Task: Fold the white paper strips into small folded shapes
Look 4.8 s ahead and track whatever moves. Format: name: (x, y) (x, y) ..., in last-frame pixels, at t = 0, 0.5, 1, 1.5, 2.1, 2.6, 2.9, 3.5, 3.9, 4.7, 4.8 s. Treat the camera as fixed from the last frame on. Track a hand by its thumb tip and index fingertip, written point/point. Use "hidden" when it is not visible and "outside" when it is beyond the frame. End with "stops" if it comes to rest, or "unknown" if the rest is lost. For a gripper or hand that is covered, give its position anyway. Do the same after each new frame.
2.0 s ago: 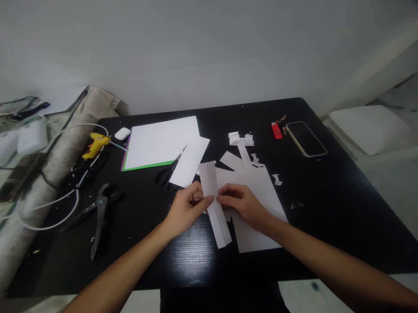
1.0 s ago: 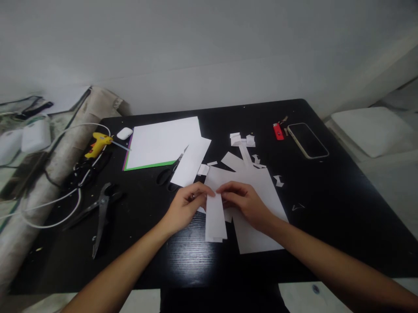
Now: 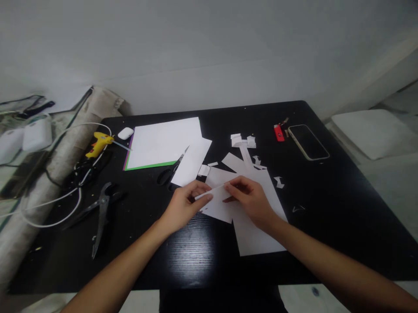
white paper strip: (212, 193) (212, 191) (212, 197) (212, 198) (211, 196) (209, 196) (209, 197) (210, 210) (211, 231) (204, 226) (206, 226)
left hand: (213, 195)/(211, 191) (209, 193)/(207, 186) (209, 189)/(206, 193) (208, 192)/(207, 196) (210, 192)/(208, 197) (208, 190)/(207, 197) (207, 190)/(206, 197) (208, 202)/(204, 209) (214, 206)/(210, 212) (206, 199)/(202, 207) (206, 199)/(201, 207)
right hand: (224, 185)/(226, 189) (221, 190)/(220, 189) (220, 191)/(222, 193) (219, 193)/(221, 195) (219, 193)/(220, 194) (220, 191)/(222, 193) (219, 191)/(221, 194) (221, 191)/(222, 195) (214, 208)/(218, 212) (218, 202)/(221, 208) (218, 199)/(221, 206)

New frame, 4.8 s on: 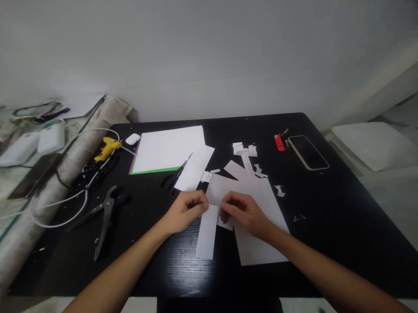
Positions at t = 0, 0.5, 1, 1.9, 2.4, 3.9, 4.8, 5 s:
white paper strip: (207, 232) (214, 234) (214, 231) (217, 225) (217, 221) (212, 229) (219, 237) (222, 230)
left hand: (208, 204)/(203, 213) (215, 210)/(210, 215) (213, 208)/(209, 212) (211, 201)/(208, 206) (210, 198)/(208, 205) (209, 204)/(207, 210) (210, 214)/(209, 216) (205, 205)/(203, 208)
right hand: (220, 205)/(223, 212) (217, 212)/(222, 215) (218, 211)/(222, 213) (217, 207)/(221, 212) (217, 204)/(219, 208) (221, 205)/(226, 208) (219, 214)/(222, 217) (223, 207)/(225, 210)

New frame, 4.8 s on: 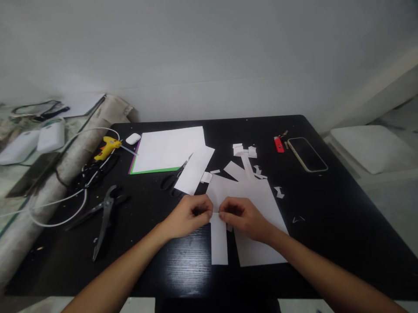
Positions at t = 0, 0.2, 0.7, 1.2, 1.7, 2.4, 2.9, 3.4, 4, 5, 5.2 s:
white paper strip: (219, 238) (222, 231) (218, 232) (217, 231) (220, 231) (219, 229) (215, 227) (215, 216) (216, 239) (222, 238) (221, 238)
left hand: (210, 214)/(209, 217) (205, 206)/(203, 209) (213, 213)/(217, 207) (213, 214)/(217, 208) (212, 216)/(217, 208) (212, 217)/(218, 206) (214, 210)/(215, 209) (215, 204)/(209, 211) (215, 207)/(215, 204) stops
right hand: (219, 215)/(222, 218) (223, 208)/(225, 211) (219, 209)/(223, 212) (218, 209)/(222, 212) (218, 208)/(221, 211) (218, 205)/(220, 209) (219, 202)/(220, 211) (216, 210)/(220, 209) (218, 207)/(223, 206) (218, 206)/(219, 206) (220, 206)/(221, 203)

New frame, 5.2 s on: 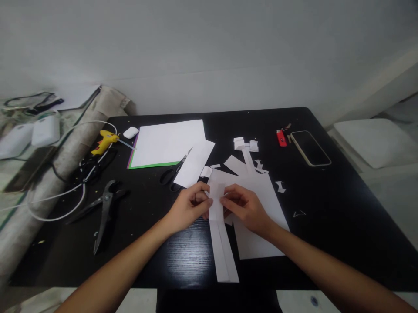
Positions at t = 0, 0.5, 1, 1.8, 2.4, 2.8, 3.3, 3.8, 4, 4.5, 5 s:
white paper strip: (221, 232) (219, 224) (206, 222) (210, 215) (212, 220) (213, 221) (209, 216) (213, 212) (217, 216) (215, 214) (214, 213)
left hand: (214, 200)/(213, 198) (210, 197)/(215, 199) (217, 205)/(216, 196) (215, 199)/(212, 201) (211, 198)/(215, 199) (210, 198)/(216, 198) (214, 197)/(210, 190) (217, 214)/(215, 196) (216, 216)/(217, 198) (216, 211)/(219, 191) (218, 212)/(218, 190)

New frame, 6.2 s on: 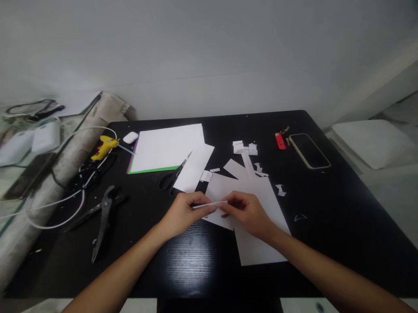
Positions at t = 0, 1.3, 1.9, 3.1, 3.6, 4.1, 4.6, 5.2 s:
white paper strip: (210, 204) (210, 199) (215, 202) (216, 208) (215, 205) (216, 196) (220, 195) (223, 198)
left hand: (215, 207)/(211, 210) (215, 203)/(210, 188) (217, 210)/(214, 211) (215, 209)/(210, 217) (215, 205)/(211, 212) (214, 201)/(211, 206) (214, 202)/(214, 201) (216, 206)/(216, 203)

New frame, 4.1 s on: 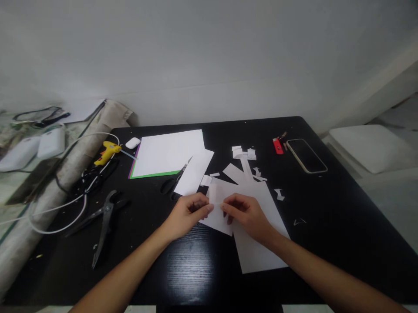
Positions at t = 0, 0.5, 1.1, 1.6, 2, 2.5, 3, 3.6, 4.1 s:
white paper strip: (216, 200) (220, 200) (223, 202) (220, 204) (224, 198) (227, 194) (227, 195) (227, 198) (221, 206)
left hand: (214, 206)/(211, 210) (214, 206)/(214, 205) (216, 210)/(216, 207) (217, 211)/(214, 206) (216, 210)/(212, 204) (209, 217)/(214, 219) (212, 218)/(213, 217) (204, 213)/(217, 220) (210, 205)/(211, 204)
right hand: (219, 206)/(223, 209) (220, 205)/(218, 208) (218, 211)/(217, 206) (220, 203)/(222, 204) (222, 201)/(222, 201) (229, 192)/(226, 193) (232, 189)/(229, 189) (227, 196)/(228, 191) (221, 207)/(223, 202)

